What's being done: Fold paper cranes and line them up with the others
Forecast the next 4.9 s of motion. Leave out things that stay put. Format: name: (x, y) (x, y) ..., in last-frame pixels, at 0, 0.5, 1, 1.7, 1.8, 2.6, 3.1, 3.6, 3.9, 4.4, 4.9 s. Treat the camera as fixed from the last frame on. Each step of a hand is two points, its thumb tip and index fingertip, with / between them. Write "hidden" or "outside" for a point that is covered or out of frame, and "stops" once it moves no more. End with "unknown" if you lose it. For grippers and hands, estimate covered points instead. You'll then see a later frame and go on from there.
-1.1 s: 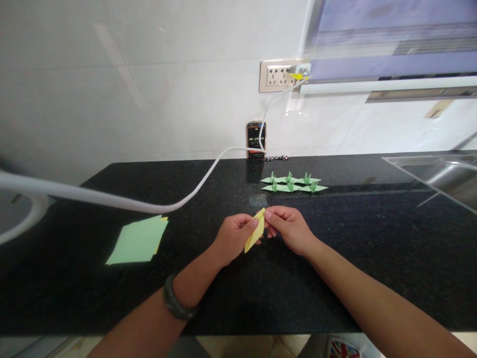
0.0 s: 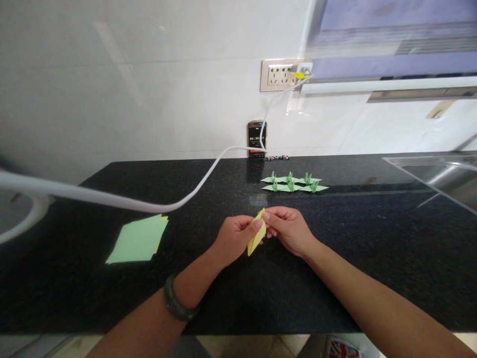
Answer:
left hand: (262, 223)/(268, 229) (261, 222)/(270, 232) (269, 233)/(266, 235) (266, 229)/(269, 236) (267, 230)/(269, 238) (265, 229)/(266, 237) (266, 227)/(265, 238) stops
right hand: (265, 216)/(259, 217) (264, 216)/(261, 218) (264, 217)/(262, 219) (263, 222)/(260, 219) (263, 222)/(260, 218) (263, 221)/(263, 223) (263, 222)/(266, 226) (268, 212)/(265, 219) (265, 218)/(262, 220) stops

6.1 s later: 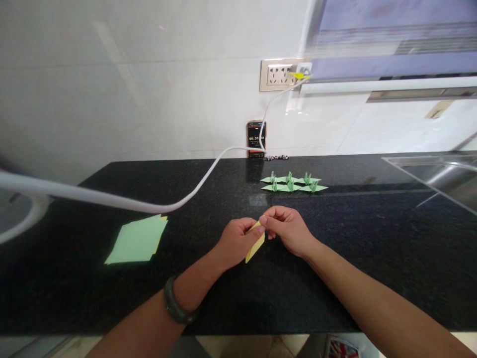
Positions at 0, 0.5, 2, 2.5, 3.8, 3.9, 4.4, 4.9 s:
folded yellow origami paper: (256, 240) (258, 232) (260, 228) (260, 223) (253, 216) stops
left hand: (264, 228)/(263, 238) (267, 232)/(263, 223) (261, 220)/(263, 230) (262, 224)/(264, 229) (257, 221)/(256, 217) stops
right hand: (262, 219)/(265, 224) (263, 217)/(265, 222) (267, 211)/(268, 218) (270, 208)/(270, 215) (265, 223)/(264, 221) (265, 223)/(263, 220) (266, 221)/(263, 222) (265, 222)/(268, 223)

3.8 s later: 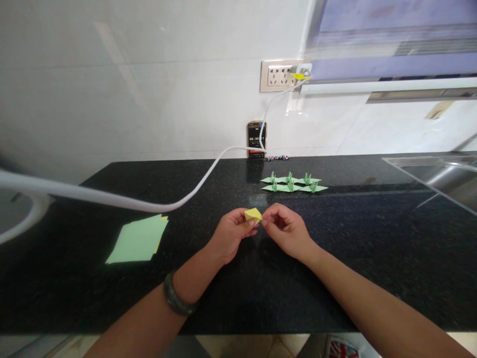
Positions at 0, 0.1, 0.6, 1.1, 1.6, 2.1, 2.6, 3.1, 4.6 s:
folded yellow origami paper: (253, 216) (253, 216) (254, 216) (254, 216) (255, 216) (258, 221) (263, 225) (268, 219) (258, 225)
left hand: (257, 221)/(256, 217) (257, 221)/(256, 216) (257, 221)/(257, 218) (257, 221)/(258, 219) (259, 222)/(259, 219) (263, 227)/(260, 228) (266, 231)/(264, 232) (267, 230)/(267, 237) (259, 222)/(264, 228)
right hand: (265, 223)/(264, 221) (265, 223)/(263, 220) (266, 221)/(263, 222) (265, 222)/(268, 223) (260, 221)/(266, 214) (261, 219)/(262, 223) (272, 205)/(273, 221) (269, 208)/(268, 222) (265, 216)/(263, 214)

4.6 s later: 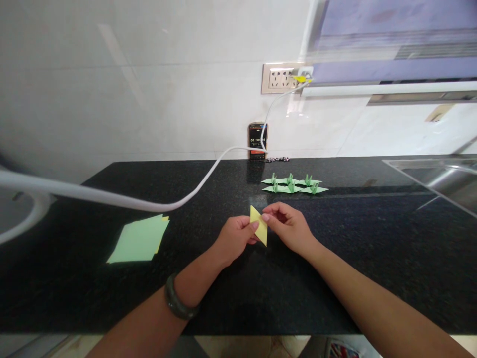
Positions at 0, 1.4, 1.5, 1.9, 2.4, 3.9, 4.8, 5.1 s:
folded yellow origami paper: (259, 226) (261, 222) (261, 222) (262, 219) (261, 219) (267, 230) stops
left hand: (260, 223)/(265, 229) (262, 230)/(268, 225) (263, 229)/(267, 223) (257, 218)/(264, 223) (263, 227)/(264, 225) (267, 237)/(269, 237) stops

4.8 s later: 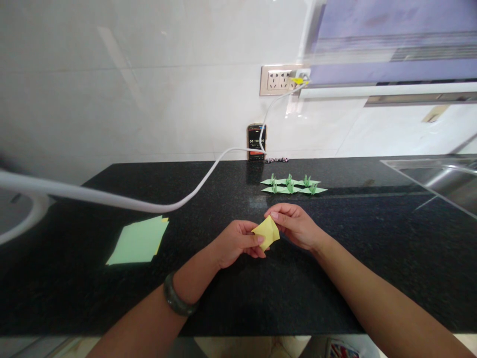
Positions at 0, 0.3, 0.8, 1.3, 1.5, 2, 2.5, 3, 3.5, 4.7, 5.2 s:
folded yellow origami paper: (266, 232) (267, 232) (267, 233) (268, 233) (267, 233) (267, 233) (267, 234) (259, 221) (259, 218) stops
left hand: (267, 239)/(269, 239) (267, 239)/(269, 238) (267, 240)/(270, 240) (266, 240)/(270, 239) (267, 241)/(270, 240) (267, 241)/(269, 241) (267, 241)/(269, 240) (266, 235)/(264, 224) (263, 230)/(263, 227) (260, 222)/(266, 224) (251, 213)/(261, 218)
right hand: (273, 216)/(268, 217) (272, 218)/(266, 214) (273, 221)/(267, 214) (275, 219)/(268, 215) (274, 219)/(269, 216) (274, 218)/(268, 215) (272, 220)/(271, 216) (268, 221)/(263, 219) (265, 220)/(261, 225) (265, 227)/(252, 223) (265, 223)/(255, 221)

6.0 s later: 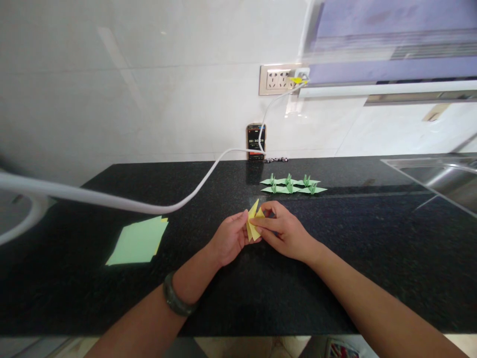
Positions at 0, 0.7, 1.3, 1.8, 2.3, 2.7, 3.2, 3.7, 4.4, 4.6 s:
folded yellow origami paper: (255, 220) (251, 216) (259, 226) (262, 233) (259, 229) (260, 231) (262, 236) (263, 235) (258, 214) (258, 214)
left hand: (249, 212)/(260, 216) (245, 208)/(259, 209) (258, 219)/(264, 225) (261, 226)/(260, 231) (256, 221)/(259, 223) (259, 223)/(258, 225) (260, 224)/(260, 228) (257, 221)/(254, 223) (249, 215)/(245, 218) (249, 216)/(246, 214)
right hand: (262, 231)/(249, 221) (259, 243)/(252, 242) (265, 217)/(262, 217) (263, 219)/(259, 222) (262, 218)/(260, 224) (259, 222)/(261, 227) (260, 223)/(262, 227) (261, 221)/(263, 229) (261, 223)/(266, 223) (262, 223)/(265, 222)

